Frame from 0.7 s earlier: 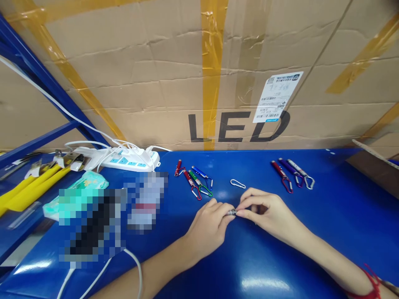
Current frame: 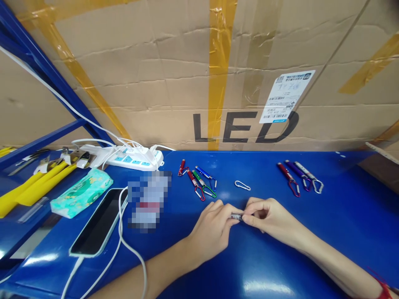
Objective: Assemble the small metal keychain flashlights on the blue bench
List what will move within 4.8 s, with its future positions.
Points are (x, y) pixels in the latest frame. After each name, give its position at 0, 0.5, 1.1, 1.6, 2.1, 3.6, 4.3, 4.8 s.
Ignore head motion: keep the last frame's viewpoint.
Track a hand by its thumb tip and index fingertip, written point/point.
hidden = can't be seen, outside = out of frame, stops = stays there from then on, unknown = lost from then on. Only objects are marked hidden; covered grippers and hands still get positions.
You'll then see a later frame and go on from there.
silver keychain flashlight: (235, 216) (231, 213) (230, 209) (231, 211) (234, 213) (234, 216) (235, 217) (232, 210)
small metal key ring: (241, 218) (237, 213) (235, 210) (236, 211) (240, 214) (239, 216) (239, 217) (237, 210)
left hand: (233, 217)/(241, 217) (231, 215)/(238, 215) (226, 210)/(234, 211) (229, 213)/(235, 215) (234, 217)/(239, 217) (232, 217)/(239, 222) (235, 217)/(240, 220) (231, 212)/(238, 214)
right hand: (239, 217)/(245, 225) (237, 211)/(242, 216) (241, 211)/(237, 208) (243, 212)/(237, 209) (240, 212)/(242, 213) (239, 213)/(241, 217) (237, 213)/(241, 216) (240, 211)/(240, 210)

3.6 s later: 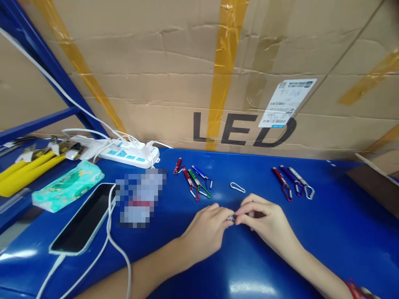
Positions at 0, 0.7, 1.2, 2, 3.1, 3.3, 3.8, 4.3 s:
left hand: (227, 220)/(234, 225) (230, 220)/(235, 223) (226, 214)/(234, 216) (231, 221)/(234, 221) (228, 214)/(235, 217) (228, 213)/(233, 216) (230, 218)/(238, 220) (229, 217)/(240, 215)

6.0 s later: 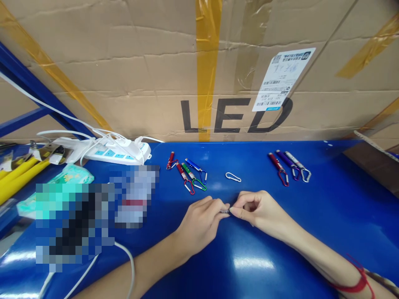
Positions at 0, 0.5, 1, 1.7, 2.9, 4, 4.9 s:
left hand: (225, 210)/(224, 216) (229, 215)/(235, 207) (228, 214)/(233, 213) (221, 208)/(226, 207) (225, 209)/(229, 207) (227, 214)/(228, 214) (227, 212)/(233, 210)
right hand: (229, 208)/(234, 217) (229, 218)/(237, 222) (228, 221)/(236, 224) (231, 207)/(230, 207) (230, 205)/(231, 206) (228, 208)/(232, 214) (230, 207)/(235, 207)

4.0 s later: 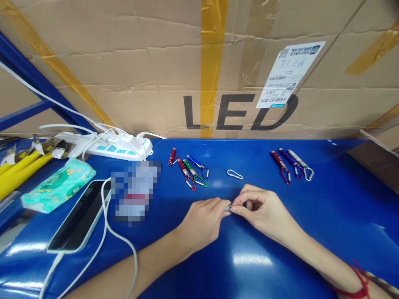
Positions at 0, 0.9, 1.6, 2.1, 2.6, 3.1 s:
small metal key ring: (230, 208) (232, 205) (230, 204) (234, 210) (230, 208) (254, 180)
left hand: (228, 210)/(230, 210) (229, 208)/(234, 206) (224, 203)/(231, 207) (228, 211)/(235, 209) (227, 211)/(235, 199) (230, 206)/(235, 201)
right hand: (229, 204)/(233, 210) (232, 203)/(236, 203) (236, 206)/(233, 202) (240, 204)/(235, 210) (230, 205)/(232, 207) (257, 183)/(260, 184)

